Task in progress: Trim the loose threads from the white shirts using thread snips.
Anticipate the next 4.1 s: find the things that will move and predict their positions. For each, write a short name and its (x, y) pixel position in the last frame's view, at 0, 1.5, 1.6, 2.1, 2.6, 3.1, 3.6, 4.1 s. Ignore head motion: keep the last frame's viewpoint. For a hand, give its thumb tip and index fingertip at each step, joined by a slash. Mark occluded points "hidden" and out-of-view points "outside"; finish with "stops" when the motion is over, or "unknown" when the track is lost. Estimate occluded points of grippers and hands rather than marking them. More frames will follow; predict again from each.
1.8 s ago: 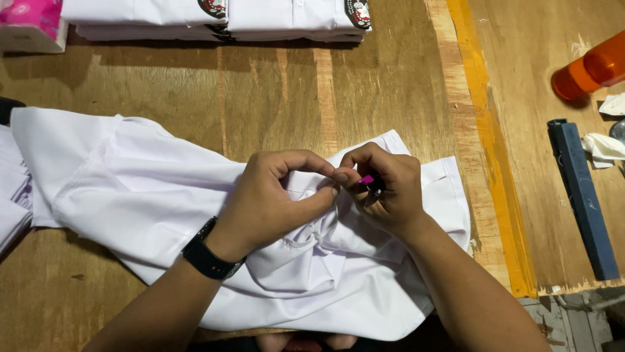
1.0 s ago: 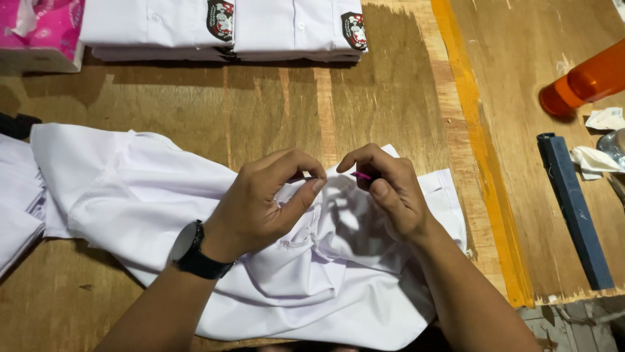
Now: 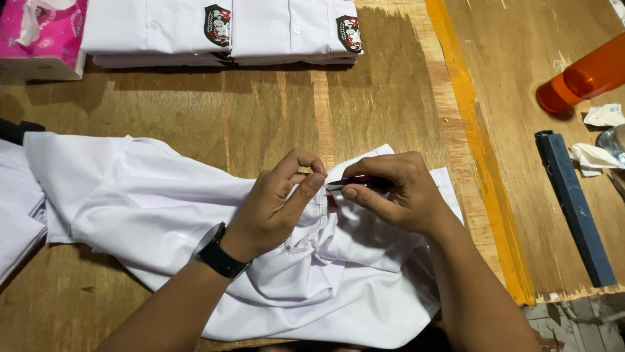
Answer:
unfolded white shirt: (278, 262) (289, 274) (289, 274) (246, 294) (256, 319) (222, 286) (225, 287) (226, 275)
pink and black thread snips: (356, 183) (370, 168) (363, 171) (346, 182) (352, 202) (367, 205) (370, 215) (375, 213)
left hand: (318, 173)/(325, 175) (303, 169)/(306, 178) (294, 225)/(307, 239) outside (262, 289)/(256, 254) (302, 209)/(309, 199) (326, 218)/(329, 215) (318, 199)/(314, 187)
right hand: (341, 186)/(336, 179) (357, 165)/(354, 174) (355, 172)/(351, 176) (345, 185)/(341, 186) (314, 210)/(331, 211) (326, 209)/(332, 201) (327, 212)/(335, 205) (333, 198)/(341, 185)

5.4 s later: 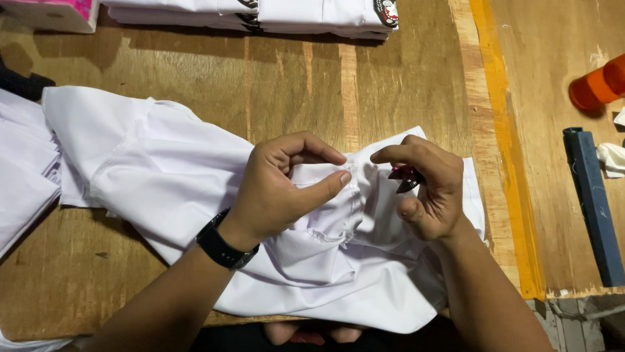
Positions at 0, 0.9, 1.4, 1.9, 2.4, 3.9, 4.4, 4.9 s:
unfolded white shirt: (288, 242) (293, 243) (291, 244) (294, 247) (295, 248) (289, 247) (291, 250) (300, 245)
pink and black thread snips: (404, 176) (376, 173) (375, 173) (397, 164) (400, 182) (375, 167) (378, 168) (416, 139)
left hand: (344, 174)/(342, 159) (351, 176)/(343, 162) (350, 177)/(345, 163) (354, 178)/(357, 160) (353, 179)/(347, 154) (352, 173)/(344, 160) (348, 179)/(360, 157) (328, 180)/(349, 157)
right hand: (403, 212)/(375, 160) (360, 172)/(366, 173) (357, 173)/(365, 174) (372, 173)/(364, 160) (348, 178)/(351, 169) (359, 164)/(367, 168) (366, 170)/(365, 163) (385, 148)/(383, 137)

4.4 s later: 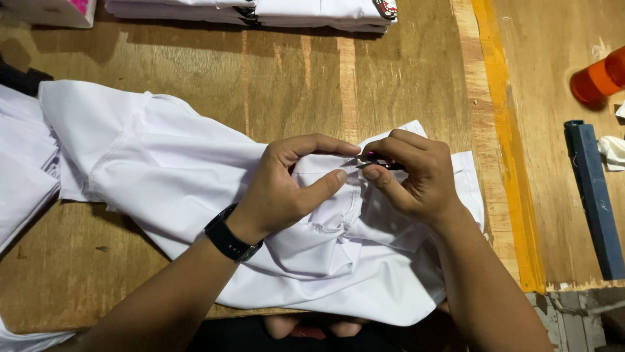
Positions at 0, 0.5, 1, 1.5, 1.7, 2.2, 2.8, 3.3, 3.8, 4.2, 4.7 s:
unfolded white shirt: (285, 240) (286, 234) (300, 219) (319, 213) (294, 232) (283, 240) (285, 238) (293, 224) (297, 225) (297, 227) (295, 235)
pink and black thread snips: (376, 161) (414, 132) (417, 150) (384, 183) (392, 165) (365, 184) (387, 160) (452, 117) (428, 145) (454, 135) (382, 191)
left hand: (346, 172)/(358, 150) (326, 173)/(346, 150) (243, 188)/(241, 186) (319, 262)/(322, 251) (343, 198)/(336, 159) (323, 231)/(338, 171) (320, 231)/(336, 172) (332, 165)/(332, 164) (335, 156)/(344, 159) (352, 177)/(354, 160) (347, 180)/(347, 171)
right hand: (364, 163)/(363, 157) (383, 142)/(381, 131) (380, 154)/(375, 139) (369, 203)/(357, 200) (370, 177)/(355, 171) (346, 207)/(337, 184) (391, 166)/(365, 163) (407, 128)/(428, 124) (391, 181)/(396, 155) (392, 133)/(428, 90) (349, 171)/(352, 158)

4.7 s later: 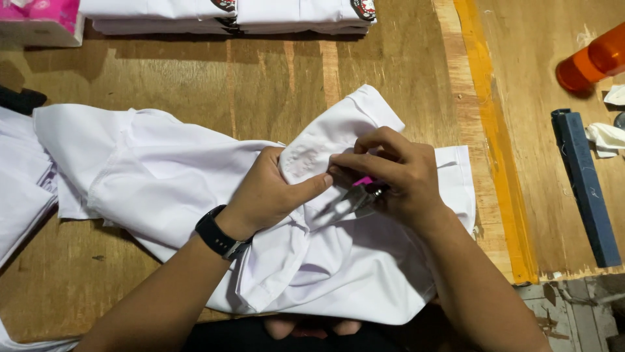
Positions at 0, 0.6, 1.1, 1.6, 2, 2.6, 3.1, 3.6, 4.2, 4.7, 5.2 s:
unfolded white shirt: (283, 235) (284, 214) (285, 213) (285, 214) (285, 243) (279, 231) (277, 228) (277, 228) (278, 229) (280, 228) (281, 223)
pink and black thread snips: (365, 189) (455, 145) (371, 175) (433, 110) (369, 190) (402, 167) (400, 187) (386, 199) (388, 200) (389, 181) (406, 151)
left hand: (332, 179)/(333, 170) (311, 145)/(320, 126) (316, 143)/(326, 133) (310, 159)/(319, 147) (316, 192)/(316, 130) (320, 181)/(314, 176) (321, 166)/(314, 177) (322, 176)/(329, 174) (328, 176)/(340, 159) (326, 170)/(329, 161) (283, 157)/(294, 108)
right hand: (333, 171)/(334, 158) (410, 128)/(415, 107) (343, 152)/(339, 151) (402, 109)/(392, 82) (334, 197)/(329, 185) (347, 175)/(360, 168) (350, 161)/(360, 149) (333, 184)/(339, 169) (335, 187)/(337, 176) (334, 180)/(341, 170) (369, 171)/(365, 167)

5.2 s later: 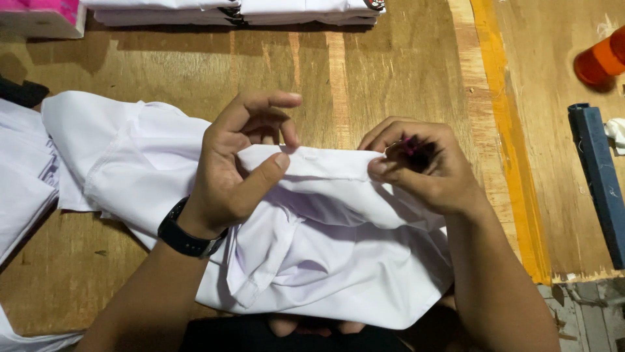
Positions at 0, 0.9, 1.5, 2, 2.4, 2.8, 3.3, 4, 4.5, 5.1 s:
unfolded white shirt: (283, 223) (280, 221) (281, 220) (269, 218) (275, 220) (282, 220) (269, 227) (273, 225) (268, 221) (266, 217)
pink and black thread snips: (414, 149) (456, 140) (460, 139) (487, 115) (481, 128) (449, 126) (391, 199) (500, 90) (389, 208) (365, 217)
left hand: (285, 154)/(297, 104) (276, 153)/(248, 166) (266, 150)/(241, 164) (103, 127)/(80, 142) (379, 173)/(372, 119) (348, 196)/(360, 164) (336, 195)/(341, 138) (331, 179)/(315, 171) (308, 131)/(310, 161) (302, 133)/(311, 127)
right hand: (374, 169)/(371, 165) (401, 164)/(407, 165) (404, 162)/(404, 158) (416, 158)/(418, 143) (421, 152)/(420, 142) (384, 139)/(391, 133) (338, 182)/(340, 174) (464, 67)/(473, 60) (346, 218)/(343, 200) (336, 199)/(329, 191)

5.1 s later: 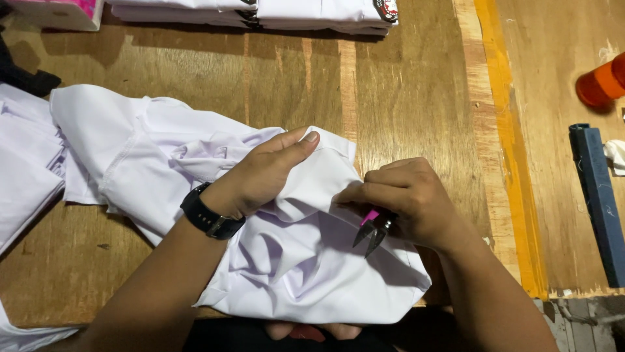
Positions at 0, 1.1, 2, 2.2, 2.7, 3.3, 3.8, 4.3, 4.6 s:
unfolded white shirt: (273, 220) (287, 235) (285, 229) (283, 229) (285, 229) (315, 212) (301, 196) (231, 204) (243, 212)
pink and black thread snips: (374, 225) (409, 163) (409, 170) (411, 179) (379, 205) (577, 88) (533, 85) (297, 266) (391, 192)
left hand: (314, 138)/(321, 133) (352, 175)/(350, 178) (340, 156)/(310, 192) (341, 156)/(303, 191) (342, 158)/(299, 190) (307, 177)/(275, 173) (186, 147)/(173, 151) (207, 249)/(191, 159) (230, 258)/(238, 259)
right hand: (346, 205)/(338, 198) (360, 180)/(356, 180) (356, 175)/(362, 146) (356, 174)/(357, 156) (362, 172)/(362, 163) (523, 74)/(550, 76) (496, 75)/(511, 98) (277, 265)/(271, 253) (370, 181)/(325, 183)

